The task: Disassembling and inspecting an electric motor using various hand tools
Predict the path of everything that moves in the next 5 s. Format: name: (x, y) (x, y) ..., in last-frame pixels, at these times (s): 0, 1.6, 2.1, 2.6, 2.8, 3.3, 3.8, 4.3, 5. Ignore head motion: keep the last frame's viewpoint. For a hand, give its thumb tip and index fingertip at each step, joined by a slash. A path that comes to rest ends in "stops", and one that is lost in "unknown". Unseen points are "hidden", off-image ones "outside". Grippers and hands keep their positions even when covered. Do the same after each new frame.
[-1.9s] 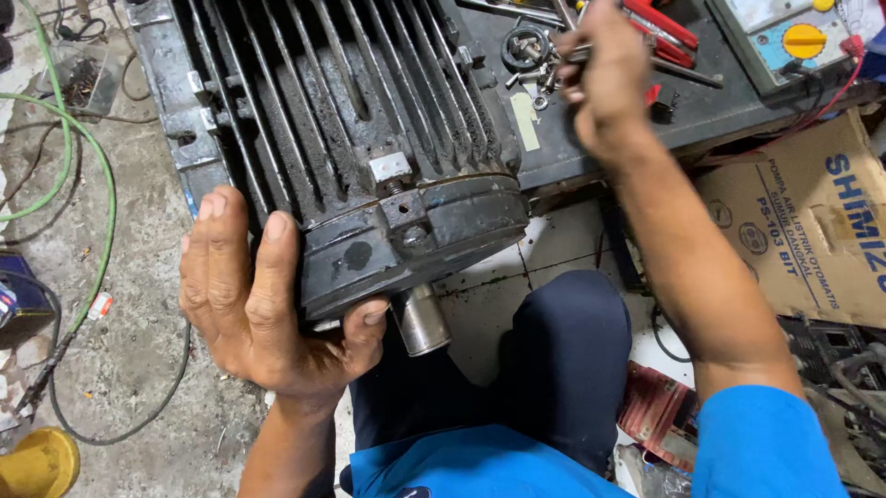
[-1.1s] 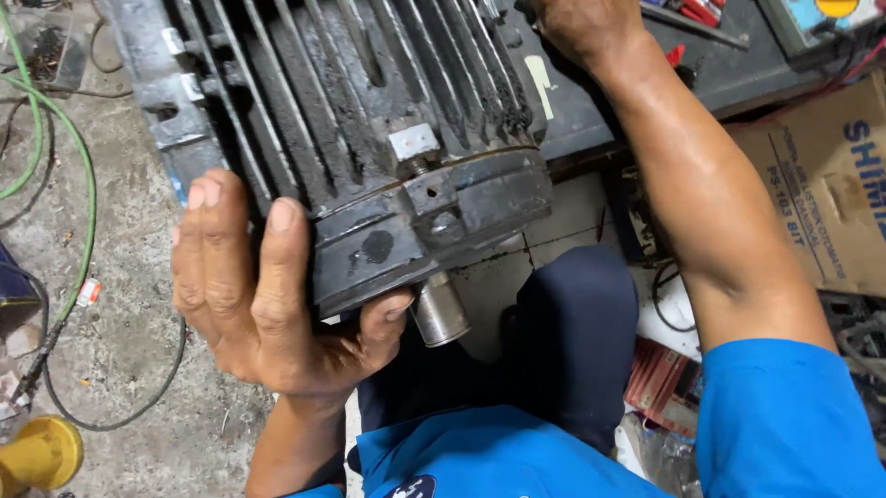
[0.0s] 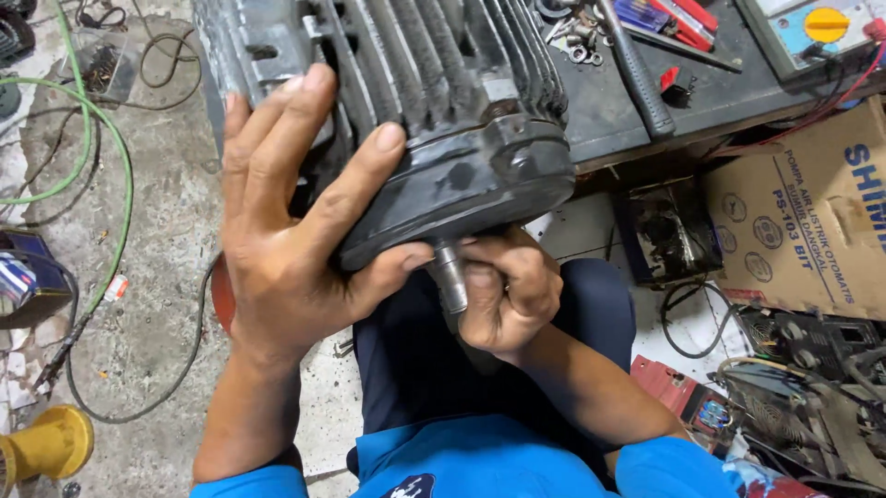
large gray finned electric motor: (395, 111) (526, 74) (547, 72) (577, 71) stops
short steel bolt: hidden hidden hidden hidden hidden (459, 275) (479, 276) (493, 265) (461, 249)
small steel nut: hidden hidden hidden hidden hidden hidden (408, 200) (432, 185) (432, 184)
right hand: (481, 266)/(475, 255) (698, 192)/(696, 160) (678, 231)/(671, 216) (561, 296)/(549, 283) (508, 270)/(492, 256) (462, 245)/(446, 231) (483, 278)/(472, 257) (494, 274)/(489, 251) (456, 260)/(472, 249)

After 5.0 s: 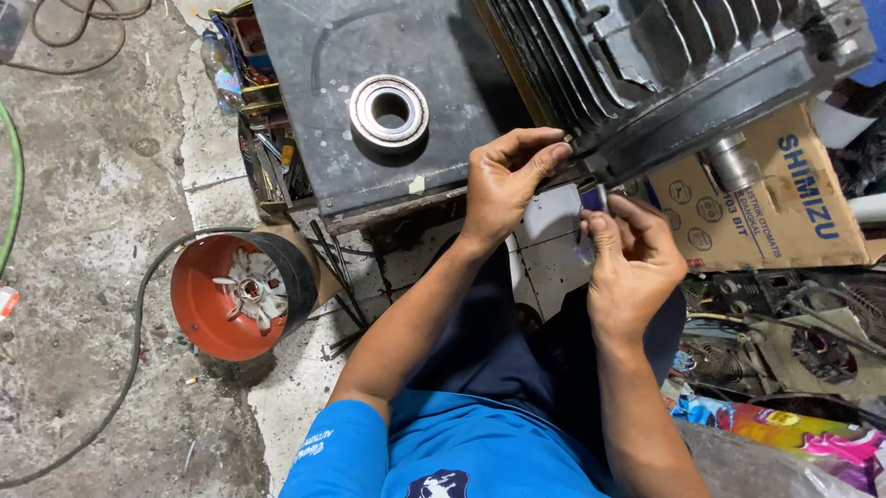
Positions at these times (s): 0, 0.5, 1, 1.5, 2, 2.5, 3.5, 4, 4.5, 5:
short steel bolt: (602, 198) (592, 185) stops
left hand: (568, 146)/(563, 130) (561, 149)/(561, 132) (559, 147)/(559, 132) (557, 151)/(559, 133) (559, 158)/(560, 136) stops
right hand: (597, 209)/(613, 197) (581, 195)/(604, 189) (594, 195)/(613, 194) (589, 190)/(610, 191) (586, 186)/(603, 186) (592, 183)/(604, 180) (588, 190)/(601, 182) (599, 184)/(595, 182) (581, 191)/(601, 182) (594, 189)/(603, 182)

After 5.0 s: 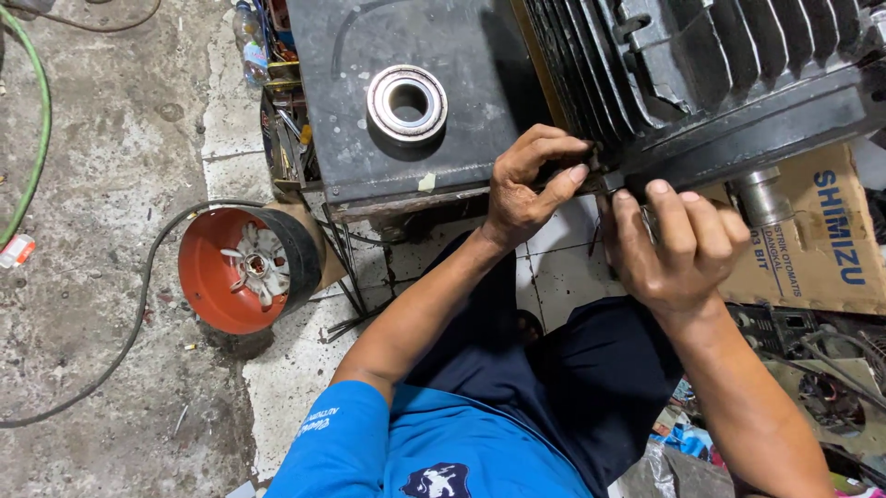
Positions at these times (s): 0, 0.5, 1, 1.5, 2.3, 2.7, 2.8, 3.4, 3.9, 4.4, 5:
right hand: (612, 203)/(622, 197) (598, 204)/(622, 196) (606, 204)/(622, 200) (600, 205)/(624, 196) (605, 206)/(625, 197) (597, 207)/(627, 196) (614, 205)/(621, 197) (594, 203)/(627, 200) (620, 205)/(622, 196) (607, 202)/(615, 197) (600, 205)/(623, 195)

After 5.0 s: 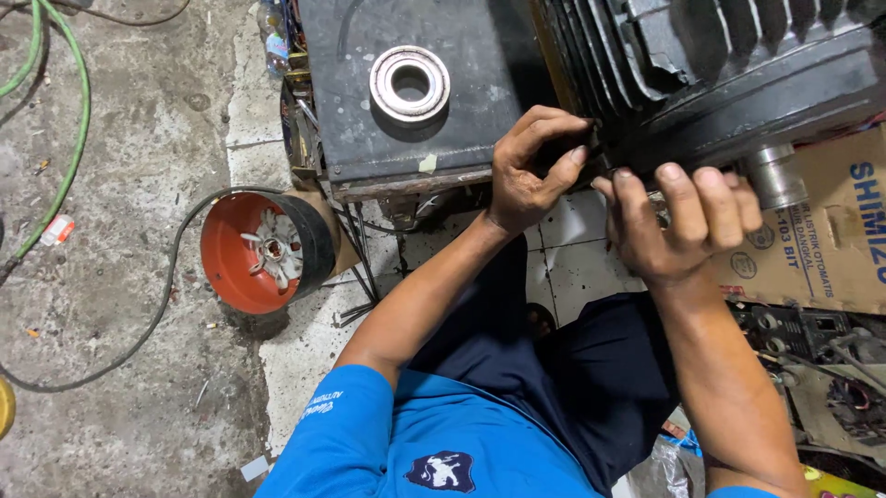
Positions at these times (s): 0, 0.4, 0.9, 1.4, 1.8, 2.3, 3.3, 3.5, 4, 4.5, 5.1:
right hand: (598, 186)/(623, 176) (606, 184)/(614, 180) (609, 190)/(616, 180) (601, 186)/(623, 177) (604, 181)/(622, 179) (613, 180)/(620, 179) (598, 182)/(623, 186) (597, 183)/(613, 183) (602, 181)/(622, 179) (609, 190)/(617, 185) (585, 171)/(590, 161)

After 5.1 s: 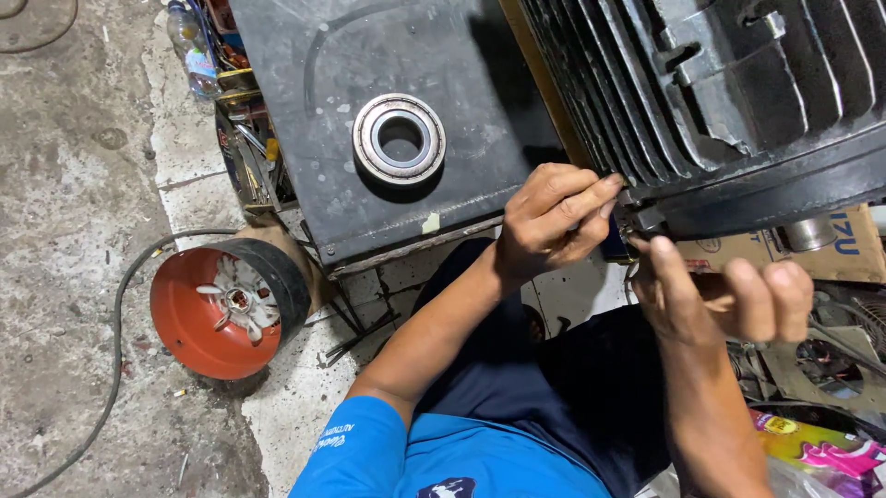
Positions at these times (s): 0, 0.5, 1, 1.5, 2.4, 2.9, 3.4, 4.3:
left hand: (605, 197)/(613, 184) (603, 192)/(612, 183) (606, 197)/(615, 185) (608, 203)/(618, 188) (624, 225)/(615, 187) (637, 245)/(616, 190) (634, 246)/(571, 181) (685, 241)/(621, 184)
right hand: (627, 239)/(628, 224) (632, 252)/(651, 244) (632, 251)/(663, 240) (631, 247)/(665, 240) (628, 243)/(665, 239) (672, 281)/(724, 258) (847, 173)/(841, 157) (832, 60)/(833, 39)

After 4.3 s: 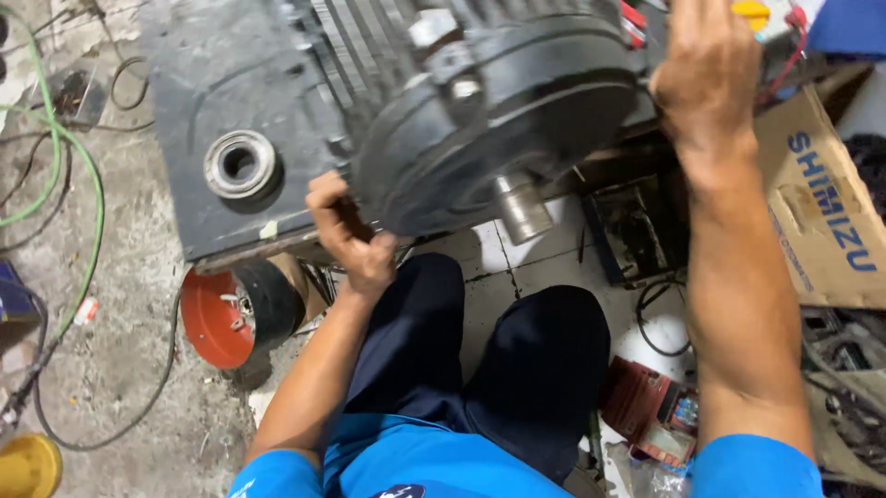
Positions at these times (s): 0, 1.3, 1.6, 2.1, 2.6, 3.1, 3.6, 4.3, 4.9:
L-shaped steel socket wrench: hidden (407, 357) (403, 359) (406, 359) (449, 316) (424, 330) (423, 332) (417, 338) (425, 342)
left hand: (386, 238)/(349, 191) (363, 251)/(327, 206) (361, 260)/(318, 209) (349, 267)/(325, 214) (369, 255)/(336, 206) (388, 242)/(351, 189) (394, 237)/(354, 189) (380, 248)/(345, 201) (388, 270)/(347, 196)
right hand: (690, 47)/(680, 26) (380, 296)/(380, 300) (380, 296)/(371, 302) (388, 293)/(369, 299) (460, 388)/(486, 374) (439, 401)/(454, 386) (446, 403)/(446, 378) (434, 413)/(446, 381) (438, 403)/(441, 375)

